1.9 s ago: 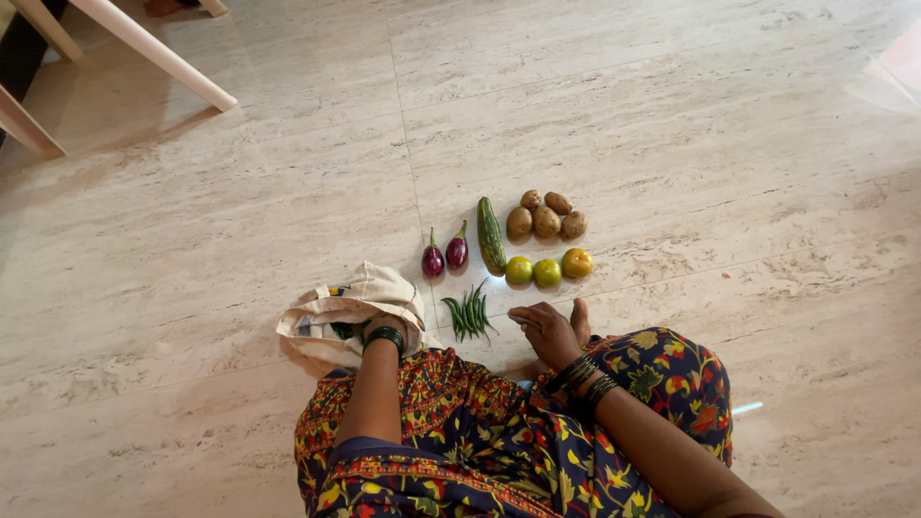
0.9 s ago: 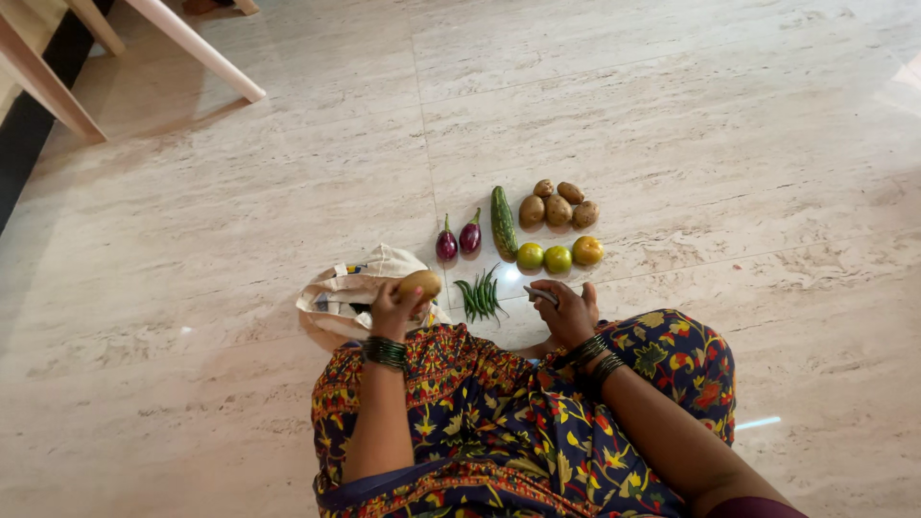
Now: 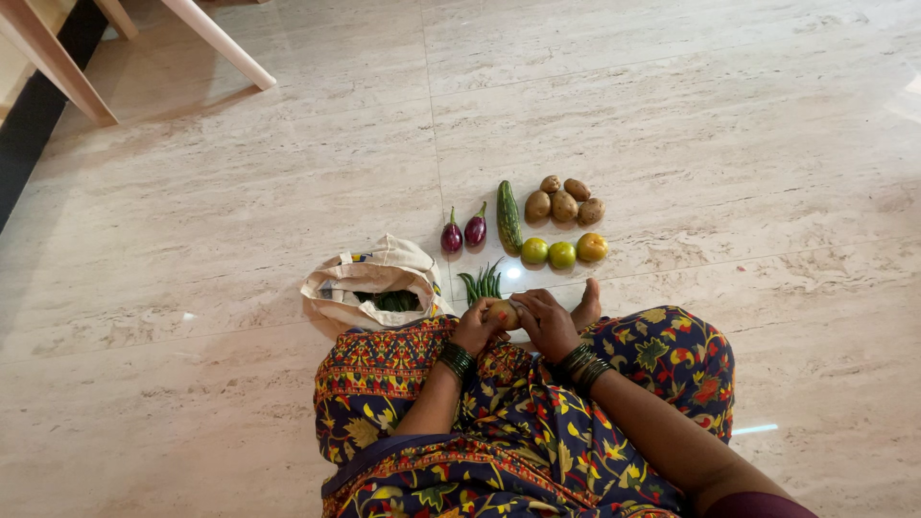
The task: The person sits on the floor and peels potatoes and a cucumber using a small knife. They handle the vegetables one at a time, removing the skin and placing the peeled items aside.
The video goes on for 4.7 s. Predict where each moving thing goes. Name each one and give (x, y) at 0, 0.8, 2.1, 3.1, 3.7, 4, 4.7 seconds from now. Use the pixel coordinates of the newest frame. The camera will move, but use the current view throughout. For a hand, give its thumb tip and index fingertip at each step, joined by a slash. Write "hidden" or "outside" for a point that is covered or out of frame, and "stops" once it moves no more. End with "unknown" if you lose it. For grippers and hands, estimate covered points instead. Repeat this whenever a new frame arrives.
left hand: (503, 312)/(501, 303) (483, 294)/(503, 309) (498, 303)/(503, 295) (510, 318)/(501, 300) (493, 302)/(503, 302) (503, 311)/(504, 302) (485, 297)/(506, 310)

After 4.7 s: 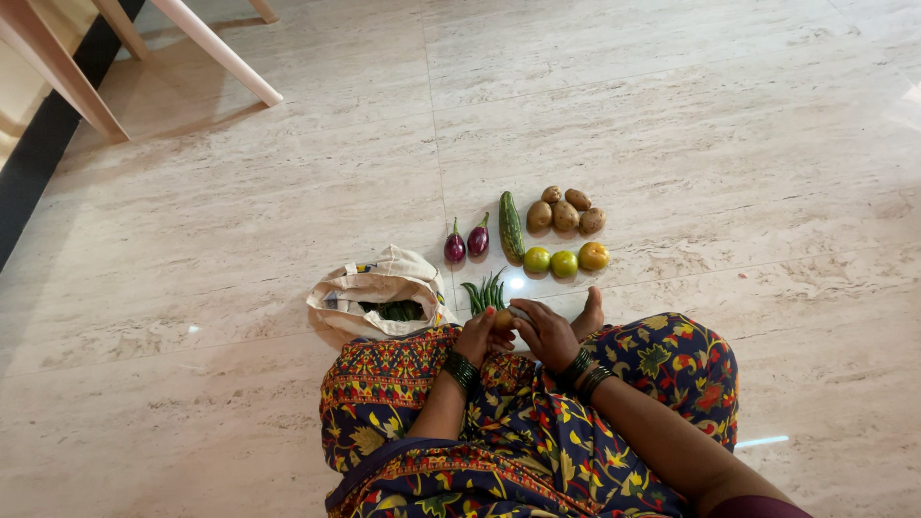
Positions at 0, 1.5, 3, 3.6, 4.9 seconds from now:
left hand: (487, 306)/(508, 319) (507, 324)/(504, 306) (496, 314)/(507, 316) (481, 302)/(506, 318) (508, 321)/(510, 311)

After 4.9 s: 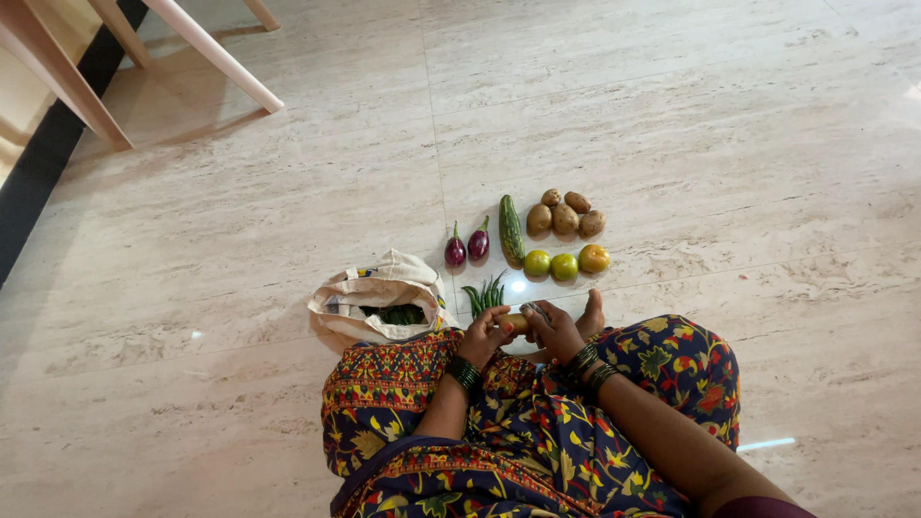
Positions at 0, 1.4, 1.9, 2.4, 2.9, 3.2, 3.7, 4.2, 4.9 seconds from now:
oblong brown potato: (514, 324) (585, 218) (610, 190) stops
small grey folded cloth: (531, 309) (602, 217) (609, 213) (615, 209) (602, 200) (590, 234) (564, 269) stops
left hand: (509, 325)/(511, 314) (518, 322)/(514, 316) (497, 302)/(496, 298) (386, 293)/(375, 298) (401, 286)/(380, 279) (405, 290)/(377, 281) (412, 299)/(384, 291) (408, 299)/(377, 290) (393, 283)/(377, 287)
right hand: (529, 312)/(522, 314) (589, 213)/(591, 211) (605, 200)/(610, 176) (606, 210)/(611, 198) (596, 198)/(595, 184) (586, 231)/(580, 215) (556, 266)/(548, 252) stops

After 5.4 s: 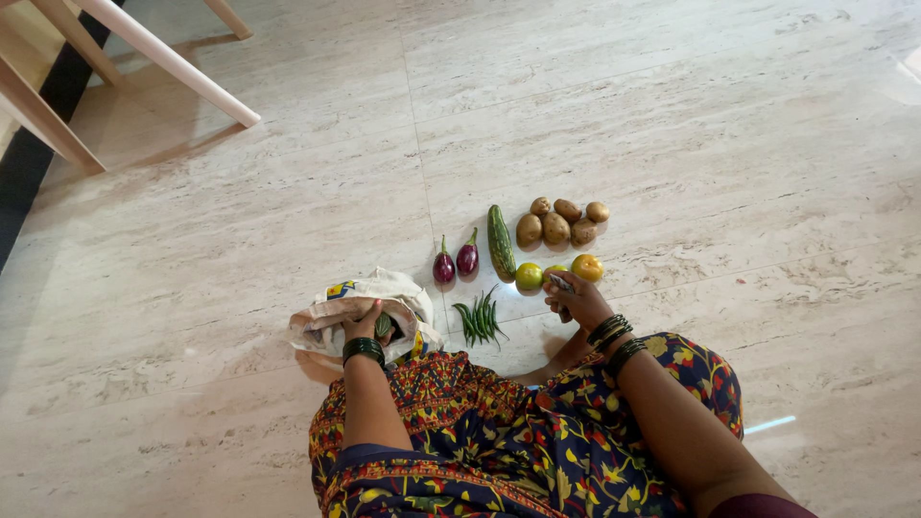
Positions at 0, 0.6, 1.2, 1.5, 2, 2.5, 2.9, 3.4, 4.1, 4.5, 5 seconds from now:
slim dark green cucumber: (383, 325) (376, 331) (449, 304) (465, 307) (477, 314) (462, 302) (462, 302) (479, 316) (464, 305) (484, 315) (476, 310)
small grey folded cloth: (561, 288) (578, 275) (556, 279) (530, 263) (489, 271) (477, 338) (482, 339) (484, 270) (468, 359) (499, 271) (479, 316)
left hand: (382, 298)/(351, 314) (365, 320)/(371, 316) (433, 314)/(450, 301) (453, 324)/(457, 299) (466, 326)/(474, 299) (447, 315)/(461, 294) (451, 312)/(467, 306) (461, 321)/(479, 301) (443, 312)/(464, 298) (478, 327)/(485, 303) (451, 320)/(474, 298)
right hand: (549, 286)/(545, 276) (571, 272)/(572, 263) (554, 285)/(554, 267) (526, 266)/(520, 252) (497, 282)/(489, 262) (495, 359)/(469, 339) (497, 356)/(479, 343) (494, 288)/(480, 270) (488, 380)/(462, 360) (514, 290)/(499, 272) (499, 335)/(478, 317)

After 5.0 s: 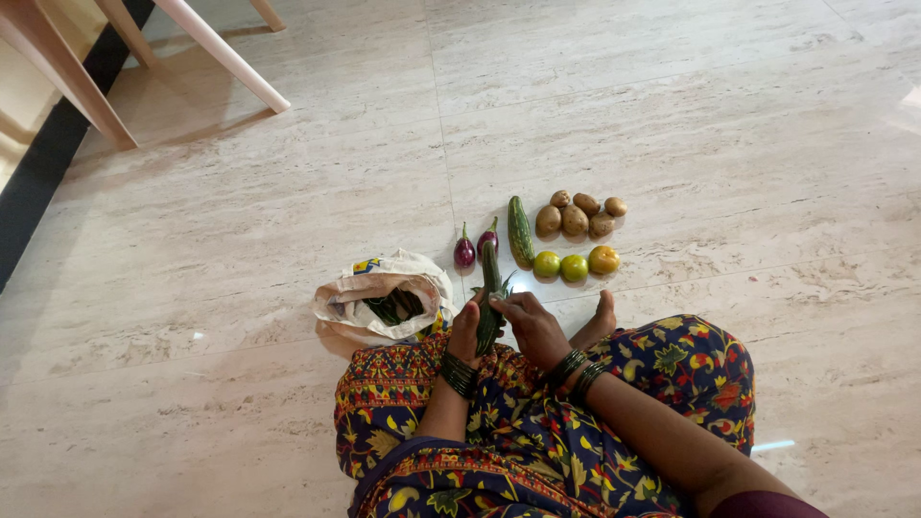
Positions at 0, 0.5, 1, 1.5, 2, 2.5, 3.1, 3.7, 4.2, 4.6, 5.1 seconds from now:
slim dark green cucumber: (491, 296) (474, 293) (504, 305) (499, 303) (484, 297) (496, 306) (512, 313) (472, 302) (467, 309) (478, 315) (486, 315)
small grey folded cloth: (495, 299) (486, 349) (532, 260) (504, 289) (490, 345) (536, 290) (516, 305) (489, 350) (513, 318) (529, 311) (528, 313)
left hand: (467, 303)/(488, 286) (468, 298)/(481, 291) (497, 315)/(502, 292) (487, 307)/(499, 292) (490, 310)/(486, 291) (480, 310)/(497, 299) (508, 317)/(510, 302) (470, 301)/(482, 311) (473, 303)/(471, 303) (484, 308)/(485, 310) (493, 314)/(489, 308)
right hand: (513, 318)/(494, 299) (504, 362)/(481, 344) (541, 273)/(533, 255) (521, 308)/(504, 288) (504, 366)/(482, 347) (544, 306)/(538, 289) (531, 326)/(516, 303) (505, 369)/(487, 350) (522, 340)/(507, 317) (537, 330)/(520, 302) (532, 319)/(526, 301)

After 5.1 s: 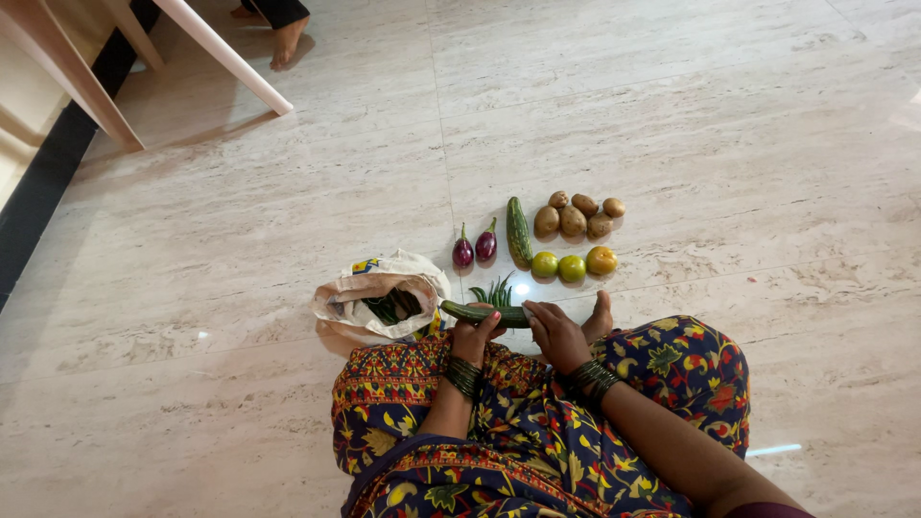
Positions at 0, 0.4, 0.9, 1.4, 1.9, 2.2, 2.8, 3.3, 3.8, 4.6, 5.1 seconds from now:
slim dark green cucumber: (488, 315) (484, 313) (478, 306) (487, 299) (497, 280) (498, 250) (502, 232) stops
small grey folded cloth: (530, 314) (538, 319) (515, 322) (529, 334) (541, 320) (578, 312) (564, 315) (553, 316) (554, 315) (562, 315) (556, 309)
left hand: (495, 314)/(491, 308) (493, 315)/(489, 305) (494, 308)/(500, 311) (494, 311)/(493, 301) (512, 302)/(499, 281) (508, 275)/(485, 251) (511, 255)/(500, 238) (402, 305)/(392, 313) (390, 316)/(378, 319) (392, 312)/(379, 306) (422, 282)/(424, 266)
right hand: (533, 319)/(528, 301) (530, 323)/(523, 309) (518, 340)/(513, 309) (519, 338)/(514, 322) (531, 325)/(529, 306) (567, 314)/(561, 297) (554, 322)/(550, 305) (543, 322)/(541, 307) (545, 322)/(542, 308) (554, 318)/(554, 301) (551, 314)/(545, 299)

